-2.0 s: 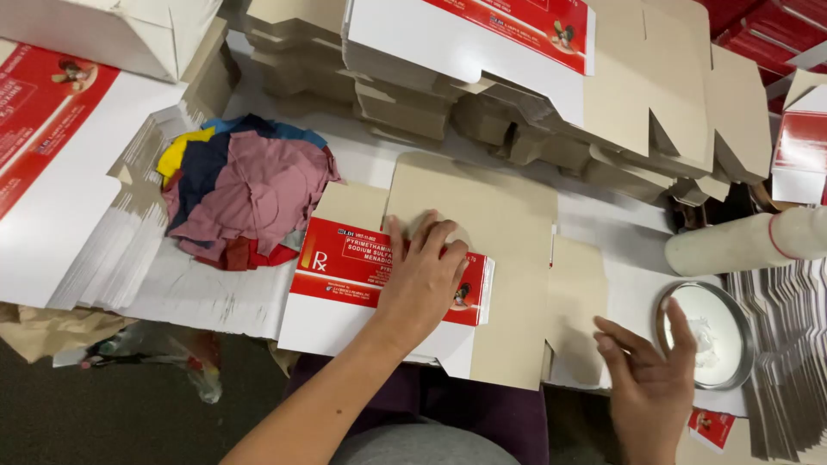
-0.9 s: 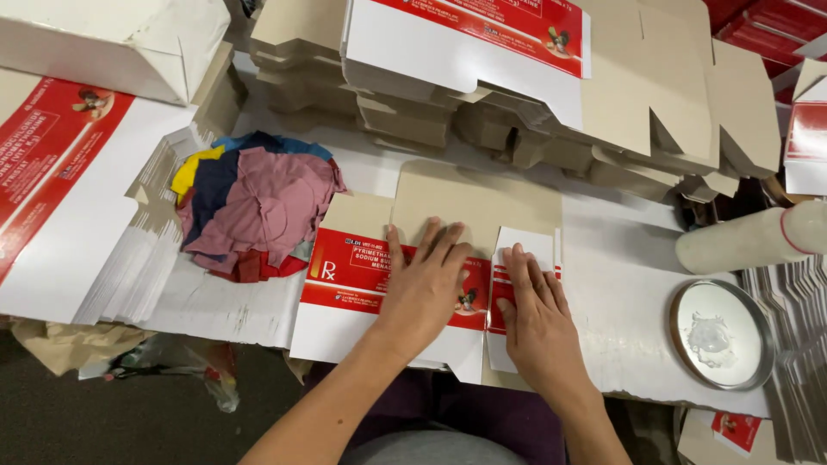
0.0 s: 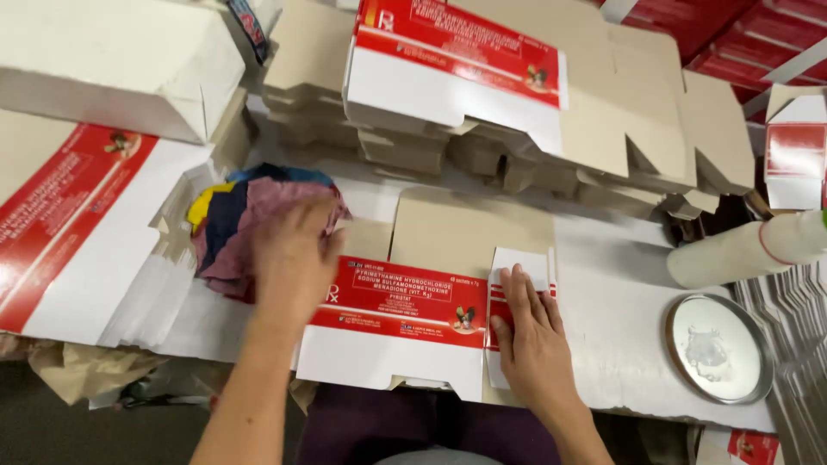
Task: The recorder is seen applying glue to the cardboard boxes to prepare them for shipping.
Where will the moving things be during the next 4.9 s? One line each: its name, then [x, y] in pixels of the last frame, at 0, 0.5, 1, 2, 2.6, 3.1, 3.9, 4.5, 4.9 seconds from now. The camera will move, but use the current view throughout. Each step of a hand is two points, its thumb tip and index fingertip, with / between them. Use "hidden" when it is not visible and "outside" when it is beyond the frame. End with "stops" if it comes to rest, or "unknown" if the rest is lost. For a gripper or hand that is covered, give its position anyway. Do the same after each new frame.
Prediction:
multicolored cloth rag: [262, 227] [425, 321] [422, 354] [260, 222] stops
red and white flat carton: [523, 65] [523, 65] [523, 65] [523, 65] [432, 290] stops
left hand: [342, 238]/[333, 203] [471, 322]/[479, 277] [475, 360]/[471, 341] [380, 273]/[368, 228] [293, 234]/[306, 202] [390, 279]/[374, 248] [461, 290]/[452, 269] [456, 289]/[449, 266] [466, 289]/[457, 270]
right hand: [494, 315]/[516, 265] [505, 323]/[520, 265] [509, 319]/[519, 263] [527, 188]/[581, 129] [476, 375]/[462, 336] [461, 364]/[509, 267] [613, 350]/[673, 324] [662, 373]/[699, 358] [627, 358]/[650, 337]

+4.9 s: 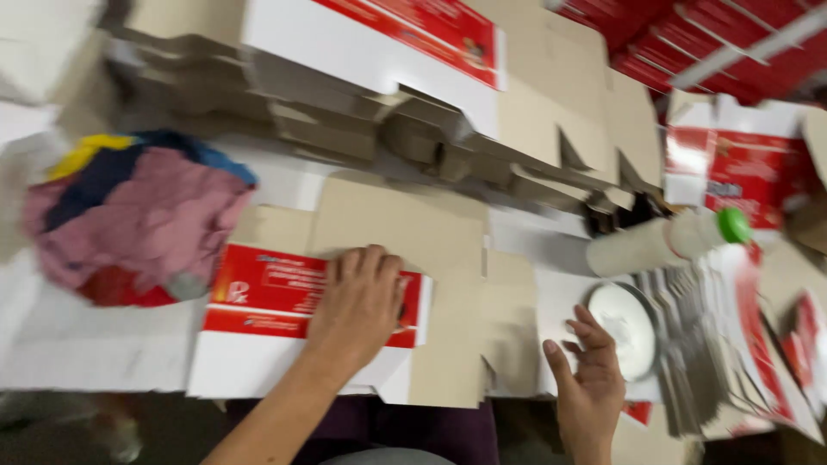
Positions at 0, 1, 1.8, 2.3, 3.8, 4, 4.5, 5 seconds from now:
left hand: [402, 285]/[392, 265] [405, 283]/[396, 261] [406, 281]/[397, 261] [400, 294]/[399, 262] [418, 312]/[422, 260] [407, 326]/[413, 279] [341, 289]/[316, 238] [355, 294]/[311, 223]
right hand: [551, 345]/[571, 323] [442, 358]/[425, 336] [450, 373]/[435, 356] [541, 361]/[597, 329] [435, 311]/[452, 263] [438, 314]/[459, 261] [389, 354]/[453, 253] [388, 355]/[457, 257]

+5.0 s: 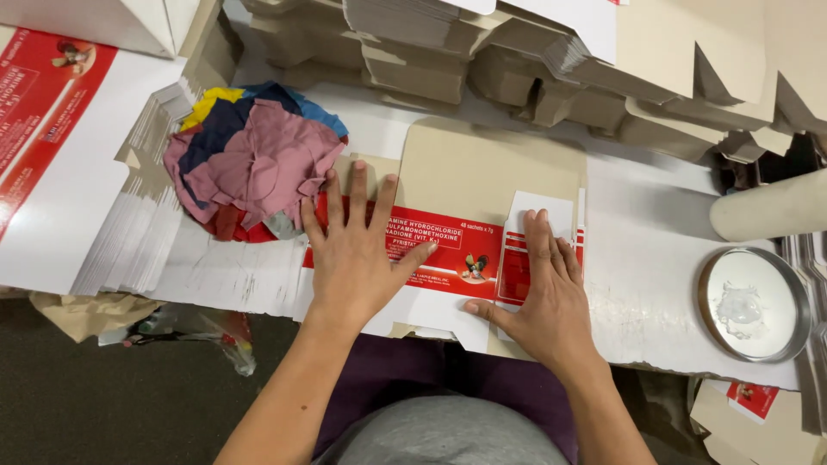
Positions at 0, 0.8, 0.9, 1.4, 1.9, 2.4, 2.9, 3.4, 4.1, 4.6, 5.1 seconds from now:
red and white flat carton: [581, 19] outside outside [463, 243] [454, 237] [456, 240] [436, 244] [438, 244] [455, 245] stops
left hand: [430, 249]/[387, 175] [494, 304]/[489, 232] [493, 301]/[485, 228] [413, 230]/[400, 174] [377, 218]/[371, 192] [393, 231]/[377, 190] [460, 237]/[453, 215] [465, 240]/[449, 217] [478, 239]/[467, 221] stops
right hand: [462, 313]/[541, 214] [592, 67]/outside [602, 91]/outside [518, 301]/[553, 236] [478, 309]/[534, 215] [472, 324]/[539, 218] [614, 304]/[687, 274] [692, 328]/[754, 307] [529, 284]/[533, 246] [518, 266]/[505, 236] [518, 324]/[501, 290]

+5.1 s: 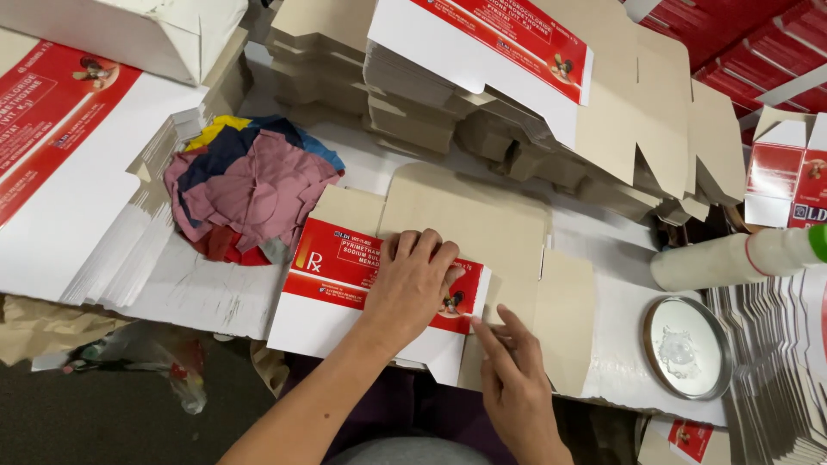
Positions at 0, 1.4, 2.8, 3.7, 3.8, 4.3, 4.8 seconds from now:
multicolored cloth rag: [251, 189] [251, 189] [251, 189] [226, 179] [263, 212] [408, 309] [389, 371]
left hand: [460, 270]/[450, 254] [454, 272]/[449, 257] [460, 278]/[451, 257] [285, 173]/[286, 152] [324, 180]/[312, 151] [483, 313]/[474, 287] [473, 394]/[457, 379]
right hand: [489, 355]/[477, 322] [555, 338]/[579, 308] [471, 304]/[508, 253] [485, 307]/[514, 258] [488, 307]/[519, 257] [493, 311]/[526, 256] [494, 304]/[518, 257]

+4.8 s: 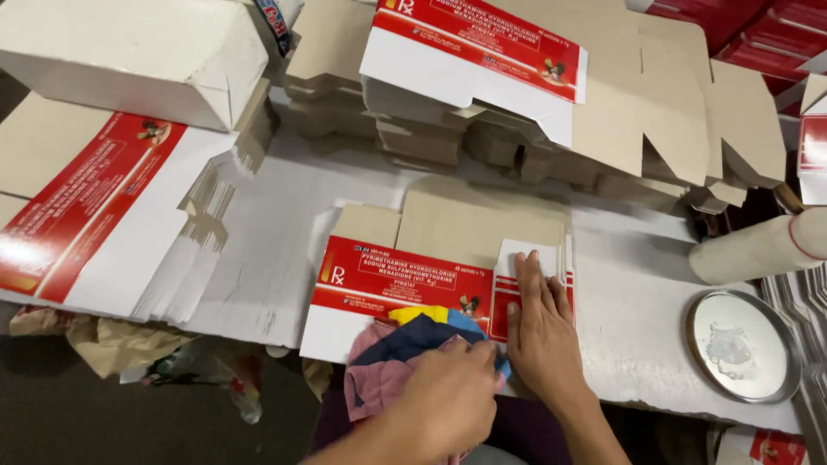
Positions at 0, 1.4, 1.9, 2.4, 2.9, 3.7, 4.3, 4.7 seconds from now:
multicolored cloth rag: [416, 375] [273, 232] stops
red and white flat carton: [540, 58] [532, 93] [458, 276] [456, 277] [438, 277] [446, 280] stops
left hand: [495, 394]/[480, 381] [320, 218]/[307, 172] [394, 260]/[387, 236] [412, 277]/[394, 241] [455, 283]/[455, 256] [474, 280]/[464, 255] stops
right hand: [514, 305]/[532, 257] [587, 182]/[604, 134] [500, 332]/[521, 271] [473, 350]/[528, 255] [579, 338]/[628, 306] [685, 359]/[715, 336] [510, 309]/[494, 274] [510, 344]/[491, 307]

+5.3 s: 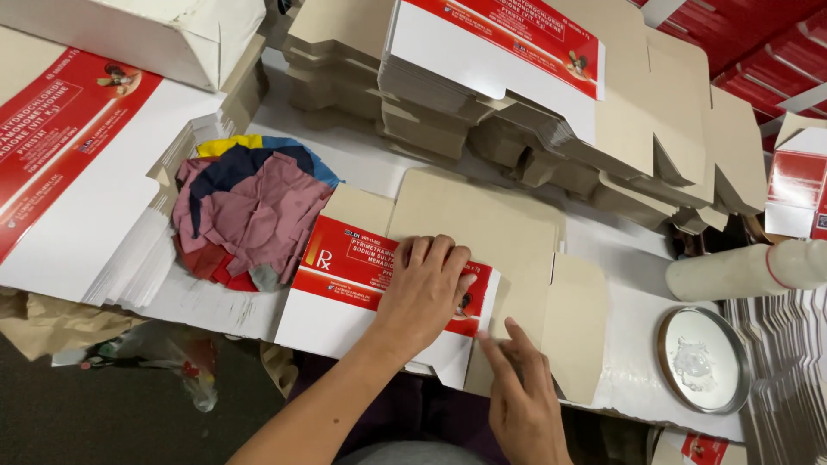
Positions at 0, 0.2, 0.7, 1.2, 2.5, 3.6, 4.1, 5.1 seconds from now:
multicolored cloth rag: [251, 212] [251, 212] [251, 212] [251, 212] [251, 212] [426, 310] [407, 378] [280, 185]
left hand: [470, 278]/[462, 254] [471, 277]/[461, 253] [471, 277]/[463, 255] [459, 281]/[463, 260] [460, 276]/[457, 244] [480, 311]/[482, 272] [466, 386]/[467, 365] [482, 321]/[489, 276]
right hand: [505, 372]/[481, 336] [505, 373]/[483, 335] [498, 384]/[508, 344] [517, 344]/[561, 279] [470, 327]/[510, 266] [508, 335]/[527, 270] [496, 317]/[527, 267] [461, 348]/[529, 261]

